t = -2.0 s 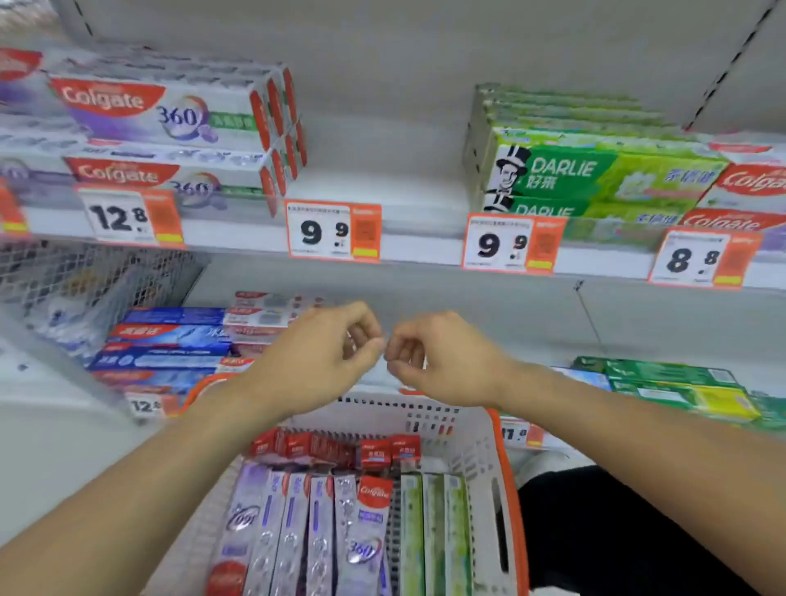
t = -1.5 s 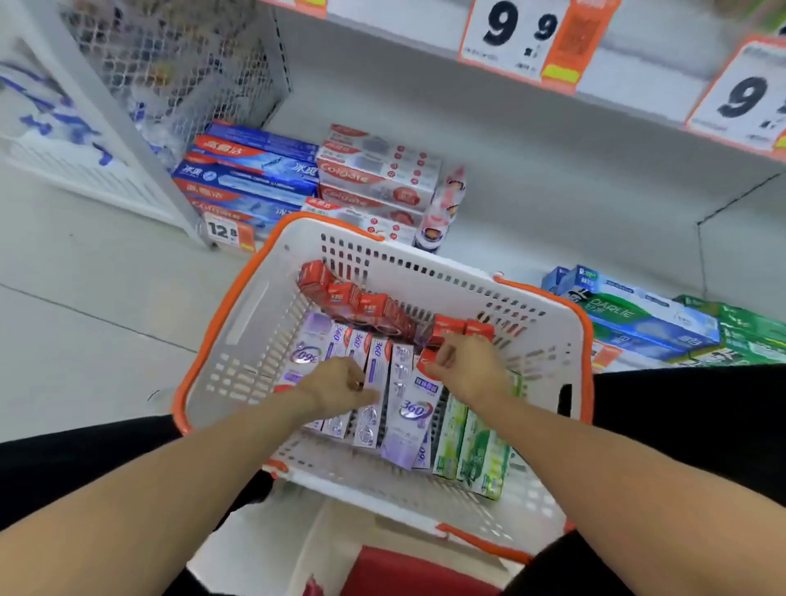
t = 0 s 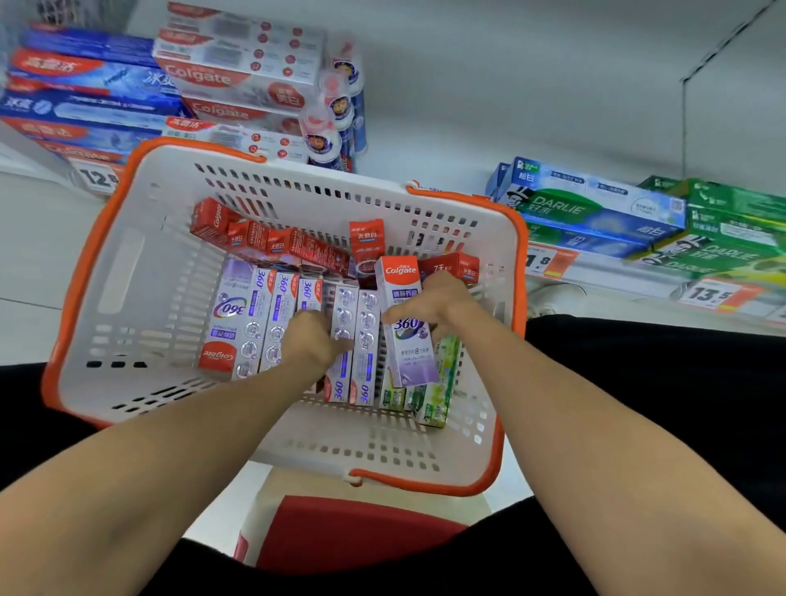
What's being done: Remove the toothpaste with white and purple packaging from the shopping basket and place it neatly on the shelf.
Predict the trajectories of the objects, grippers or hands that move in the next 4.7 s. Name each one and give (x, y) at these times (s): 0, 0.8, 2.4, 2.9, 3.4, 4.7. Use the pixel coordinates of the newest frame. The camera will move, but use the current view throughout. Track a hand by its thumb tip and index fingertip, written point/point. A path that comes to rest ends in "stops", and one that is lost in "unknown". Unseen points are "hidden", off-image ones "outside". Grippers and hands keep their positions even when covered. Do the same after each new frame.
white and purple Colgate 360 toothpaste box: (407, 322) (402, 332) (163, 193) (108, 180) outside hidden
white and purple Colgate 360 toothpaste box: (341, 342) (340, 346) outside outside outside hidden
left hand: (355, 342)/(325, 349) (348, 356)/(333, 335) (31, 120)/(9, 56) (0, 95)/outside outside unknown
right hand: (380, 321)/(408, 307) (376, 338)/(397, 322) (20, 20)/(157, 46) (47, 10)/(134, 40) unknown

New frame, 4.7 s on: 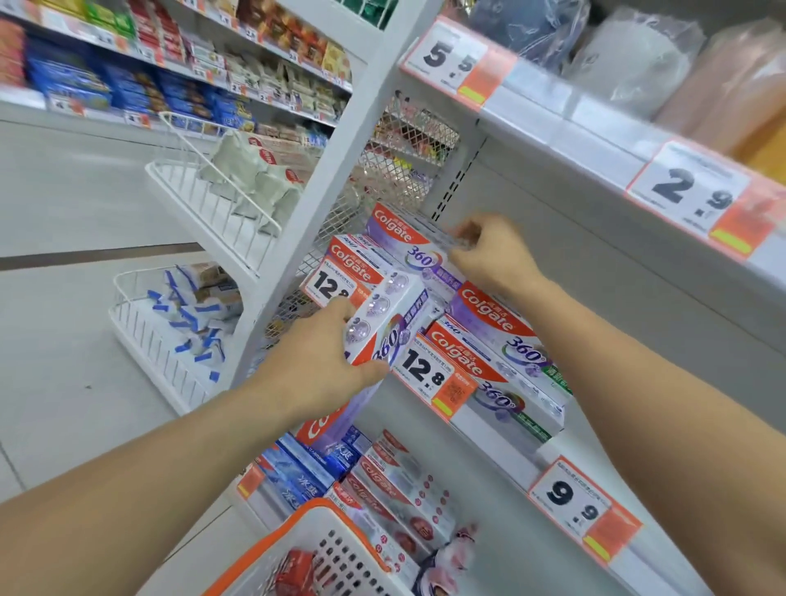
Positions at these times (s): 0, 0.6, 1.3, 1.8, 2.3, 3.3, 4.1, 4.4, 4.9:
white and purple Colgate 360 toothpaste box: (411, 248) (423, 270) hidden hidden hidden hidden hidden hidden hidden
white and purple Colgate 360 toothpaste box: (368, 354) (408, 226) (402, 253) (405, 251) stops
white and purple Colgate 360 toothpaste box: outside outside outside outside outside outside outside outside (441, 546)
left hand: (389, 364)/(366, 325) (364, 284)/(340, 221) (402, 372)/(432, 298) (401, 371)/(433, 299) (427, 428)/(420, 389) outside outside outside outside/(471, 548)
right hand: (452, 253)/(452, 242) (440, 254)/(457, 233) (430, 278)/(430, 239) (432, 276)/(432, 237) (472, 422)/(479, 417) outside outside outside outside/(475, 493)

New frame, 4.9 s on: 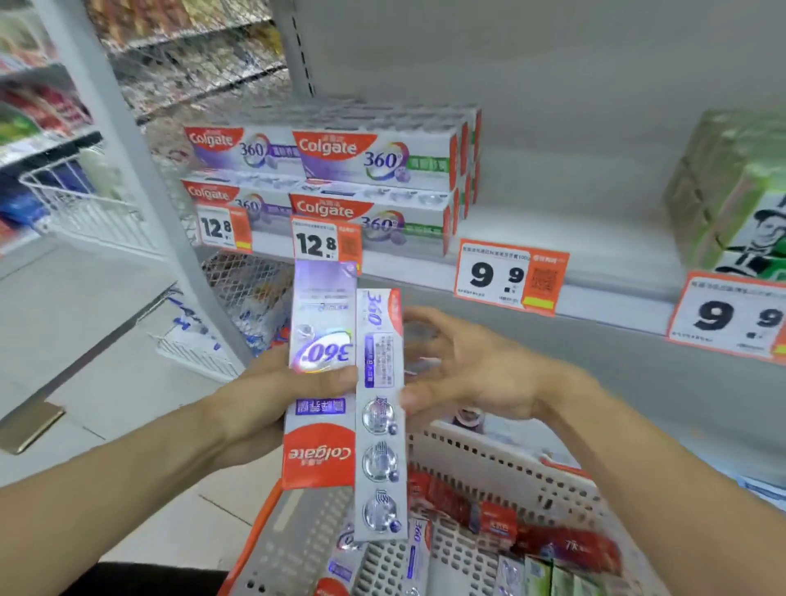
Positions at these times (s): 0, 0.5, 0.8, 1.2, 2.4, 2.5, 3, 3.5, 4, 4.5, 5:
white and purple Colgate 360 toothpaste box: (321, 375) (351, 358) (360, 357) (330, 358) (243, 349) (234, 358) (222, 310) (247, 259) (300, 277) (293, 271) (325, 286)
white and purple Colgate 360 box with green label: (381, 412) (416, 376) (424, 373) (449, 295) (360, 329) (380, 267) (312, 256) (343, 149) (367, 171) stops
left hand: (352, 407)/(375, 364) (387, 351)/(393, 322) (394, 369)/(406, 329) (368, 351)/(372, 339) (277, 358)/(304, 330) (251, 364)/(296, 328) (238, 284)/(255, 275) (268, 233)/(266, 231) (301, 261)/(310, 247) (290, 274)/(300, 244) (298, 319)/(274, 239)
right hand: (406, 408)/(380, 319) (386, 350)/(418, 275) (409, 303)/(421, 272) (489, 289)/(502, 250) (350, 351)/(363, 306) (357, 292)/(389, 253) (335, 241)/(338, 239) (394, 160)/(403, 110) (400, 209)/(414, 138) (375, 171)/(383, 118) (349, 261)/(343, 254)

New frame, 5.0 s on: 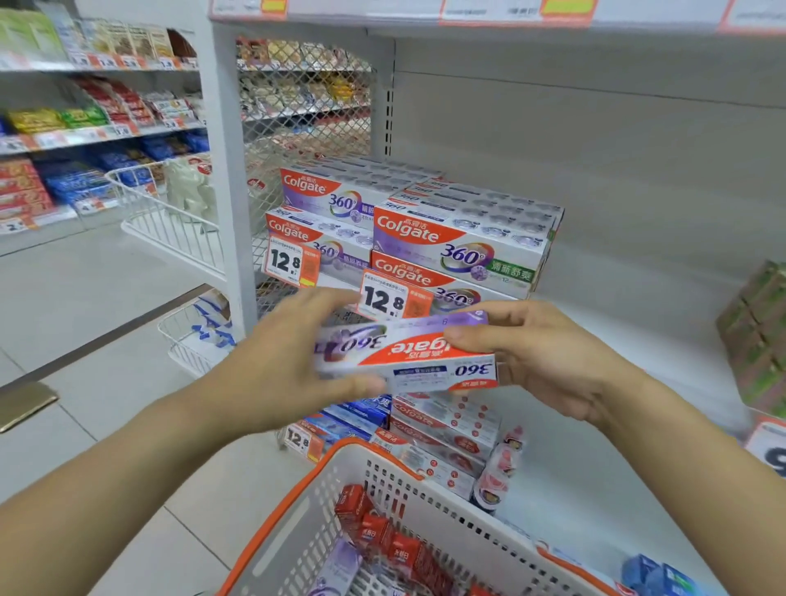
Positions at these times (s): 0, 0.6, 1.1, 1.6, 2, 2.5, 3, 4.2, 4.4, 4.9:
white and purple Colgate 360 toothpaste box: (405, 354) (352, 392) (410, 323) (349, 312) (298, 159) (314, 204) stops
left hand: (391, 389)/(366, 300) (333, 310)/(325, 295) (354, 413)/(368, 378) (277, 251)/(278, 239) (299, 239)/(263, 182) (335, 271)/(309, 204) (353, 281)/(327, 216) (358, 296)/(333, 229) (345, 293)/(333, 254) (377, 567)/(355, 563)
right hand: (446, 342)/(432, 329) (371, 440)/(386, 398) (436, 311)/(440, 291) (369, 377)/(389, 317) (313, 175)/(329, 148) (339, 216)/(345, 190) (356, 235)/(348, 184) (351, 227)/(355, 190) (346, 234)/(339, 211) outside

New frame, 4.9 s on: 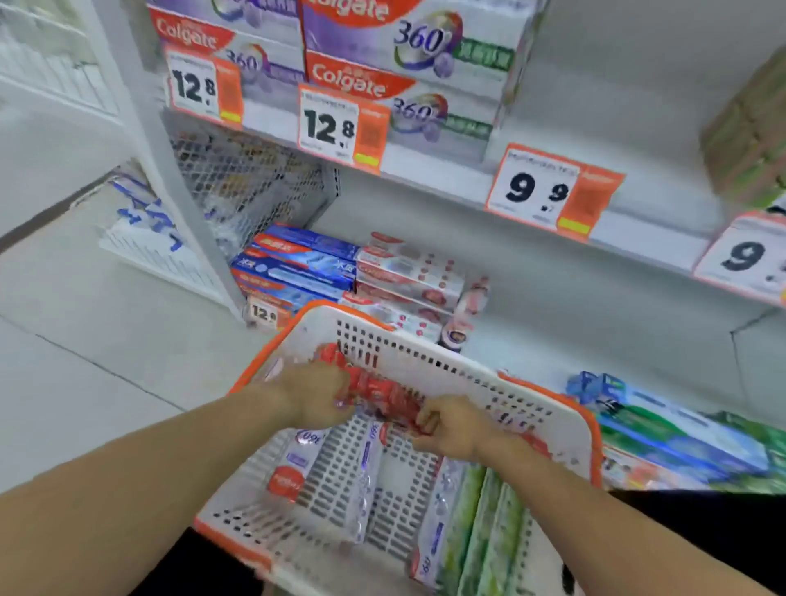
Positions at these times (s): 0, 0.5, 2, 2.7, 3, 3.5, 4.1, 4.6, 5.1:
white and purple Colgate 360 box with green label: (366, 479) (365, 477) (299, 358) (238, 222) (252, 260) (238, 222) (199, 131) stops
white and purple Colgate 360 toothpaste box: (437, 519) (437, 519) (350, 398) (367, 215) (327, 266) (324, 239) outside outside outside
left hand: (354, 406)/(333, 405) (385, 488)/(359, 465) (332, 384)/(349, 350) (285, 207)/(287, 216) (310, 247)/(306, 253) (308, 247)/(298, 220) (249, 136)/(231, 127) (257, 141)/(221, 118) (254, 135)/(219, 115)
right hand: (409, 446)/(420, 429) (437, 461)/(455, 455) (383, 355)/(364, 334) (365, 262)/(409, 222) (349, 336)/(326, 290) (322, 290)/(329, 249) outside outside outside

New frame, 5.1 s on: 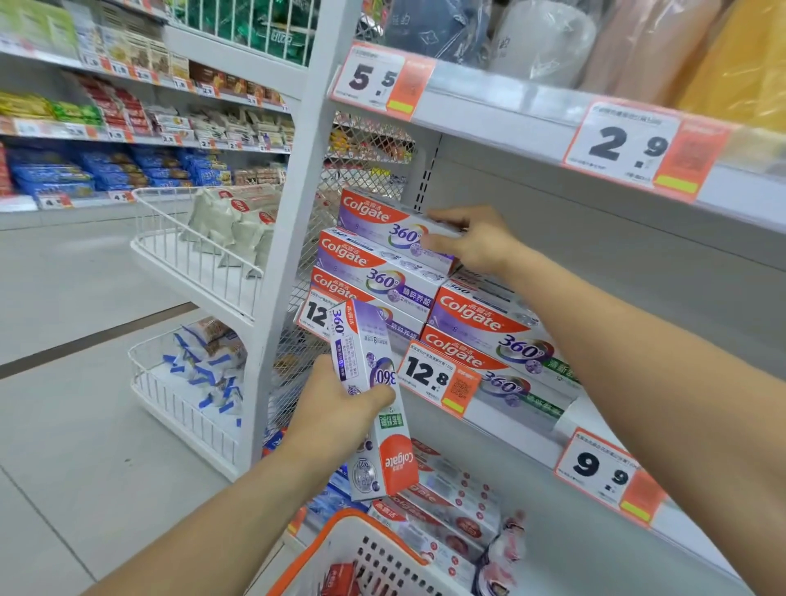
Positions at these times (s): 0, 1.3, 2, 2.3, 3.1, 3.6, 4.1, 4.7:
white and purple Colgate 360 box with green label: (373, 399) (486, 424) (588, 289) (548, 304) (520, 301) (523, 301) (525, 293) hidden
left hand: (389, 386)/(367, 367) (422, 387)/(414, 386) (469, 316)/(436, 270) (457, 289)/(431, 234) (453, 293)/(439, 260) (453, 291)/(438, 260) (415, 496)/(403, 478) outside
right hand: (419, 240)/(426, 214) (582, 407)/(531, 404) (652, 351)/(661, 298) (604, 330)/(628, 298) (580, 355)/(623, 297) (582, 353)/(634, 299) (436, 526)/(445, 514) outside

